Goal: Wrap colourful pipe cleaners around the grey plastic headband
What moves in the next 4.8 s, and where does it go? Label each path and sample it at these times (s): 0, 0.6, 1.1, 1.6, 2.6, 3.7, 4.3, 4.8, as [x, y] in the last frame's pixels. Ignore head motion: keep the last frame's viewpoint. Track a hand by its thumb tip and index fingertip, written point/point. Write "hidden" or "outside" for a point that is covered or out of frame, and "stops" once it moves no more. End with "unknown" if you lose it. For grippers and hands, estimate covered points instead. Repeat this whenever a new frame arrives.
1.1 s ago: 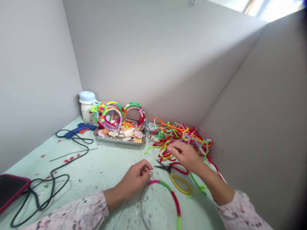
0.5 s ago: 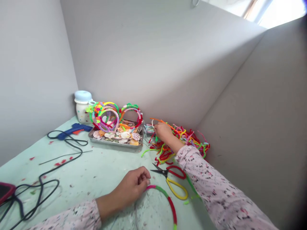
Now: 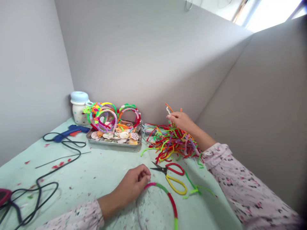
cream pipe cleaner: [169, 114] [158, 156] [155, 161] [161, 141] [160, 136] [173, 174] [172, 171] [197, 159]
orange pipe cleaner: [175, 112] [173, 150] [170, 137] [170, 137] hidden hidden hidden hidden
left hand: [150, 176]/[150, 178] [159, 157]/[160, 158] [157, 160]/[156, 154] [157, 138]/[159, 142] [125, 122]/[130, 127] [155, 168]/[157, 171] [154, 167]/[156, 172] [156, 169]/[156, 176]
right hand: [168, 116]/[169, 122] [163, 160]/[157, 157] [171, 155]/[168, 148] [177, 150]/[177, 139] unknown

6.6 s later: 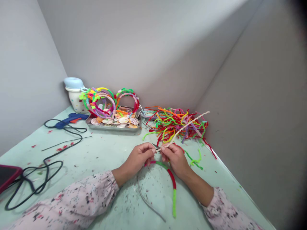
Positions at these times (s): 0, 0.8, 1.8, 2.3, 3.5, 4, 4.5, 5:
cream pipe cleaner: [183, 128] [184, 124] [187, 121] [174, 126] [166, 130] [165, 128] [176, 132] [188, 129]
left hand: [156, 150]/[156, 154] [154, 153]/[153, 158] [155, 155]/[153, 161] [155, 159]/[153, 163] [156, 154]/[151, 161] [154, 149]/[153, 158] [156, 154]/[153, 161] [156, 151]/[158, 155]
right hand: [162, 147]/[162, 152] [162, 148]/[162, 153] [162, 148]/[162, 153] [162, 147]/[164, 154] [162, 148]/[159, 151] [162, 148]/[160, 146] [165, 148]/[166, 151] [162, 151]/[162, 148]

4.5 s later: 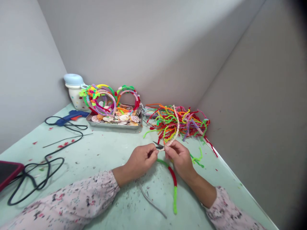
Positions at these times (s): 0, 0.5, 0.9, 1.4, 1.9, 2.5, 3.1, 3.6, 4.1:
cream pipe cleaner: [177, 130] [190, 127] [182, 132] [186, 139] [185, 141] [189, 139] [182, 139] [182, 138] [180, 139]
left hand: [157, 152]/[154, 159] [157, 149]/[159, 153] [156, 150]/[158, 153] [157, 150]/[156, 156] [155, 149]/[154, 153] [153, 149]/[155, 150] [152, 149]/[150, 150] stops
right hand: [166, 146]/[167, 149] [163, 149]/[163, 146] [168, 144]/[166, 145] [169, 143]/[168, 145] [170, 142]/[170, 149] [171, 141]/[170, 144] stops

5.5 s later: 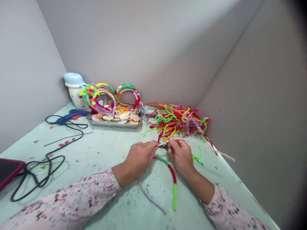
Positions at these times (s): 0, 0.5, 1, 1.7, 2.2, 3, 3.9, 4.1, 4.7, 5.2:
cream pipe cleaner: [193, 142] [181, 135] [181, 134] [181, 136] [177, 136] [171, 140] [161, 145] stops
left hand: [157, 149]/[158, 146] [153, 153]/[161, 141] [155, 157]/[166, 148] [155, 149]/[159, 143] [157, 153]/[162, 147] [146, 132]/[158, 140] [159, 149]/[159, 153] [160, 149]/[158, 154] [155, 152]/[156, 155] [161, 150]/[159, 155]
right hand: [171, 139]/[169, 145] [169, 138]/[171, 143] [168, 138]/[171, 144] [174, 134]/[172, 138] [174, 132]/[176, 141] [176, 132]/[175, 139] [162, 146]/[159, 144] [162, 145]/[160, 148] [162, 143]/[165, 151] [162, 146]/[162, 150]

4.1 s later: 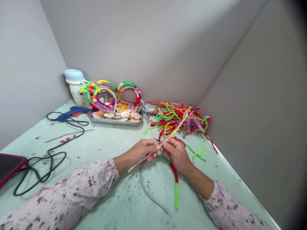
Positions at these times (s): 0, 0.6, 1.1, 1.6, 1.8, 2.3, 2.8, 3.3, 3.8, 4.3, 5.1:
cream pipe cleaner: [163, 143] [164, 143] [164, 145] [165, 145] [164, 146] [164, 148] [152, 155] [152, 155] [152, 157] [144, 165] [142, 166]
left hand: [161, 147]/[160, 151] [157, 150]/[158, 152] [163, 148]/[161, 153] [162, 148]/[160, 152] [163, 149]/[160, 153] [163, 151]/[161, 155] [163, 150]/[165, 154] [163, 151]/[163, 156] stops
right hand: [163, 143]/[162, 146] [164, 141]/[167, 148] [164, 144]/[164, 148] [173, 137]/[172, 143] [173, 137]/[172, 143] [171, 135]/[171, 141] [169, 139]/[165, 140] [170, 138]/[172, 147] [169, 138]/[171, 146] [169, 140]/[165, 139] [169, 140]/[170, 145]

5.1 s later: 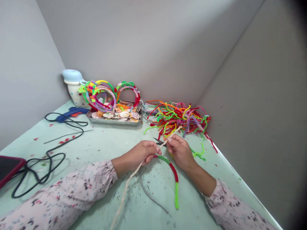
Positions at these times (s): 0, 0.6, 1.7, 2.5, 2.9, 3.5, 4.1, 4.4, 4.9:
cream pipe cleaner: [141, 164] [142, 168] [144, 171] [142, 169] [142, 170] [144, 174] [137, 171] [136, 170] [141, 177]
left hand: [160, 148]/[160, 154] [157, 152]/[156, 153] [158, 149]/[157, 154] [160, 149]/[160, 154] [162, 150]/[160, 155] [160, 156]/[160, 159] [162, 149]/[163, 152] [161, 151]/[163, 154] [163, 158]/[161, 160]
right hand: [168, 138]/[169, 144] [166, 138]/[168, 143] [166, 137]/[169, 146] [176, 132]/[171, 130] [176, 131]/[175, 136] [172, 133]/[176, 139] [179, 131]/[173, 128] [180, 130]/[177, 130] [178, 131]/[181, 136]

